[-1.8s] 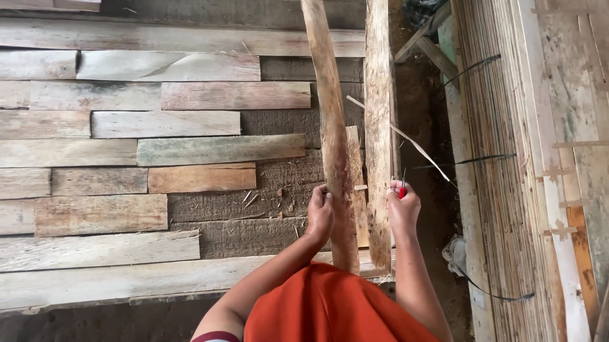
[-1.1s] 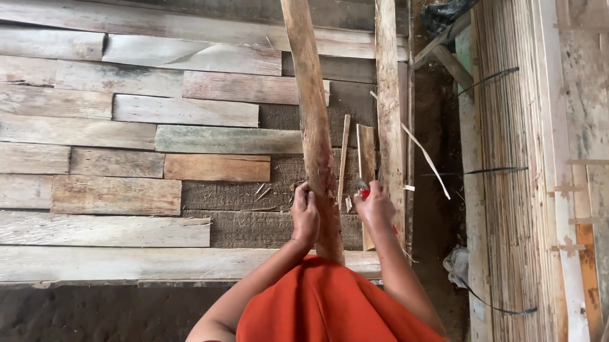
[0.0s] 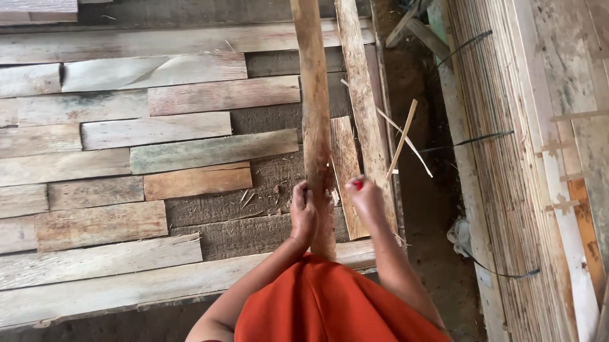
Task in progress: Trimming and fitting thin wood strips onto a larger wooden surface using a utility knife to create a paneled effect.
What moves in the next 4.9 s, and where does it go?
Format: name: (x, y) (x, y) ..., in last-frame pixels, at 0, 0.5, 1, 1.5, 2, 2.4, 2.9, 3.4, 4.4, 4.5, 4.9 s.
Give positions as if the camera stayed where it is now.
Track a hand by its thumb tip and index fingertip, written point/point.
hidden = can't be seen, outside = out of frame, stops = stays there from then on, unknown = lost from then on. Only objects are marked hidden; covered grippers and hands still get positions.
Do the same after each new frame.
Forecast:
red utility knife: (359, 185) (330, 178) (337, 193) (358, 180) (351, 186) (351, 186) (346, 195) (310, 224) (324, 196) (330, 199) (334, 209)
long reddish-brown wood strip: (316, 109) (279, 112) (278, 115) (270, 119) (326, 110) (368, 129) (342, 161) (317, 186) (333, 215) (341, 218) (344, 232)
narrow wood stick: (402, 141) (406, 125) hidden hidden hidden hidden hidden hidden hidden hidden hidden
small wood chip: (336, 197) (325, 195) (365, 151) (365, 151) hidden hidden hidden hidden hidden hidden hidden
left hand: (311, 194)/(311, 185) (284, 193)/(284, 183) (286, 191)/(285, 181) (283, 196)/(282, 186) (285, 192)/(284, 174) (271, 210)/(270, 194) (197, 210)/(219, 191) (238, 199)/(249, 198) (244, 219)/(254, 226) (257, 228)/(268, 237) (269, 245)/(268, 245)
right hand: (345, 189)/(345, 190) (325, 182)/(330, 173) (337, 201)/(333, 191) (344, 184)/(347, 179) (332, 171)/(337, 167) (339, 166)/(348, 163) (340, 174)/(347, 178) (297, 203)/(304, 210) (318, 214)/(325, 211) (326, 217)/(332, 213) (328, 224)/(335, 219)

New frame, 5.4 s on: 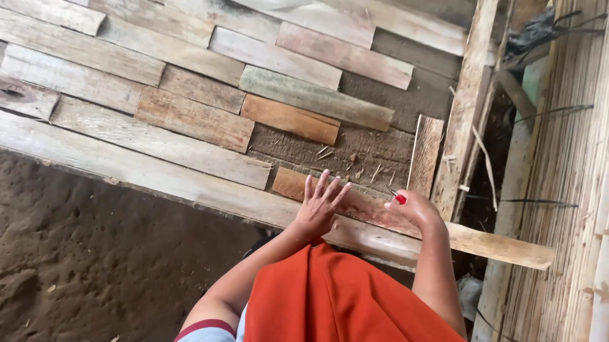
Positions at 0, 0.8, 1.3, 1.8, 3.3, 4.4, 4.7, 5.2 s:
red utility knife: (401, 199) (456, 141) (459, 130) (462, 156) (455, 48) (475, 75) (467, 90) (462, 91)
long reddish-brown wood strip: (411, 220) (510, 84) (515, 44) (537, 46) (535, 15) (528, 5) (505, 27) (498, 30)
long pale speckled wood strip: (465, 103) (480, 68) (478, 57) (482, 99) (426, 15) (436, 7) stops
left hand: (332, 220)/(350, 186) (387, 126)/(397, 85) (398, 93)/(411, 53) (414, 91)/(425, 54) (418, 65)/(437, 25) (429, 68)/(449, 22) (363, 63)/(362, 27) (367, 59)/(368, 29)
right hand: (391, 211)/(396, 211) (445, 136)/(458, 137) (448, 126)/(470, 123) (450, 150)/(464, 155) (449, 54)/(461, 38) (479, 58)/(482, 62) (474, 71)/(477, 73) (466, 72)/(470, 75)

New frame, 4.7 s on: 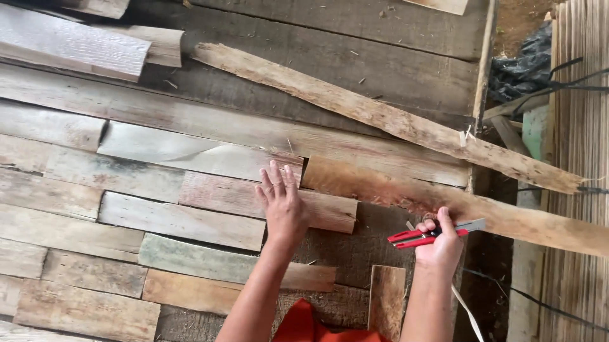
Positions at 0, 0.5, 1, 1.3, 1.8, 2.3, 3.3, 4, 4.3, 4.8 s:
red utility knife: (434, 234) (429, 228) (430, 226) (448, 234) (479, 305) outside outside outside outside outside
long reddish-brown wood strip: (462, 206) (455, 201) (451, 199) (467, 208) (538, 248) (137, 304) (175, 326) (190, 322) stops
short brown wood piece: (386, 309) (386, 309) (386, 309) (386, 309) (386, 309) (386, 309) (367, 326) (344, 317) stops
left hand: (298, 206)/(289, 169) (303, 198)/(299, 165) (305, 193)/(300, 165) (305, 197)/(304, 162) (382, 314)/(390, 298) outside (296, 326)/(289, 326) outside (345, 335)/(360, 331) outside/(365, 326)
right hand: (441, 208)/(446, 209) (432, 203)/(439, 206) (433, 201)/(439, 204) (455, 209)/(461, 211) (465, 275)/(462, 276) outside outside outside outside outside

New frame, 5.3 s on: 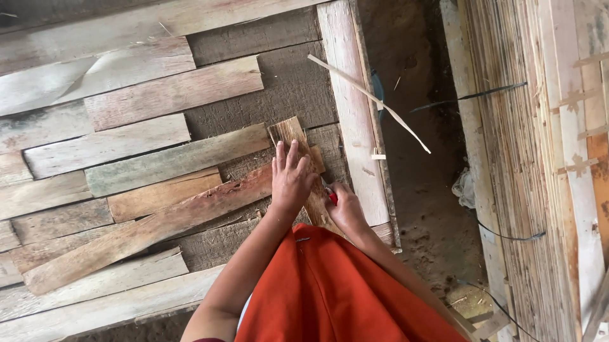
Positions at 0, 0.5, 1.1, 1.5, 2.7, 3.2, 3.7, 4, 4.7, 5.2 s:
red utility knife: (332, 196) (334, 168) (313, 159) (321, 177) (318, 170) (324, 170) (331, 175) (316, 193) (291, 184) (244, 183)
short brown wood piece: (308, 179) (309, 180) (309, 180) (310, 181) (311, 182) (311, 180) (312, 173) (311, 164) (325, 202) (324, 199)
left hand: (316, 178)/(308, 160) (314, 178)/(307, 159) (312, 173)/(309, 159) (314, 176)/(308, 160) (312, 176)/(307, 160) (312, 176)/(308, 163) (302, 175)/(309, 159) (276, 185)/(286, 161) (254, 206)/(246, 202) (226, 217)/(225, 213)
right hand: (324, 198)/(326, 190) (332, 172)/(332, 169) (319, 172)/(317, 167) (330, 189)/(326, 184) (325, 181)/(324, 181) (325, 175)/(327, 175) (329, 179)/(331, 172) (308, 209)/(321, 180) (292, 193)/(284, 175) (250, 204)/(239, 179)

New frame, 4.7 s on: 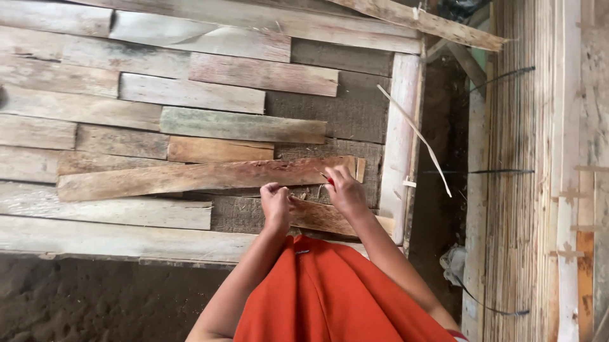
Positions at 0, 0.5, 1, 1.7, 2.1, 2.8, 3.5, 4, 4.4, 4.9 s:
red utility knife: (329, 180) (288, 166) (297, 159) (412, 125) (413, 99) (395, 83) (390, 87) (394, 87) (397, 92) (407, 66)
long reddish-brown wood strip: (209, 176) (212, 177) (200, 160) (503, 19) (459, 48) (411, 39) (406, 42) (405, 41) (413, 47) (414, 54)
left hand: (288, 190)/(279, 185) (259, 191)/(256, 190) (270, 180)/(253, 173) (355, 136)/(352, 84) (331, 102)/(366, 46) (336, 76)/(321, 48) (336, 74)/(322, 52) (336, 75)/(321, 51) (336, 78)/(331, 58) (335, 80)/(330, 59)
right hand: (327, 188)/(326, 170) (286, 187)/(285, 161) (289, 178)/(294, 164) (403, 100)/(414, 100) (419, 75)/(422, 83) (398, 64)/(399, 68) (391, 66)/(396, 71) (390, 70)/(388, 76) (391, 73)/(391, 83) (393, 63)/(400, 58)

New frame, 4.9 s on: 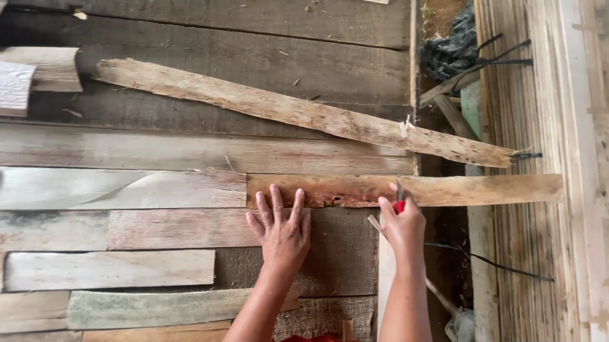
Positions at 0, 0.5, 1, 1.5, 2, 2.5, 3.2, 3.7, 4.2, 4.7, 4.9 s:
red utility knife: (400, 202) (399, 194) (396, 203) (416, 202) (395, 202) (392, 200) (367, 310) outside (407, 251) (388, 197) (387, 195)
long reddish-brown wood strip: (407, 191) (409, 190) (410, 192) (410, 191) (409, 191) (408, 191) (410, 190) (393, 192) (403, 192) stops
left hand: (309, 219)/(302, 192) (307, 219)/(300, 193) (326, 206)/(315, 188) (377, 197)/(376, 172) (378, 197)/(376, 173) (380, 197)/(377, 173) (377, 196)/(377, 169) (374, 195)/(374, 172) (365, 205)/(371, 184) (351, 213)/(372, 184) (350, 214)/(371, 184)
right hand: (381, 200)/(390, 188) (383, 193)/(394, 175) (386, 202)/(393, 186) (398, 205)/(412, 192) (388, 201)/(392, 205) (386, 199)/(391, 203) (364, 311)/(370, 319) outside (400, 249)/(403, 248) (383, 199)/(389, 201) (382, 197)/(388, 200)

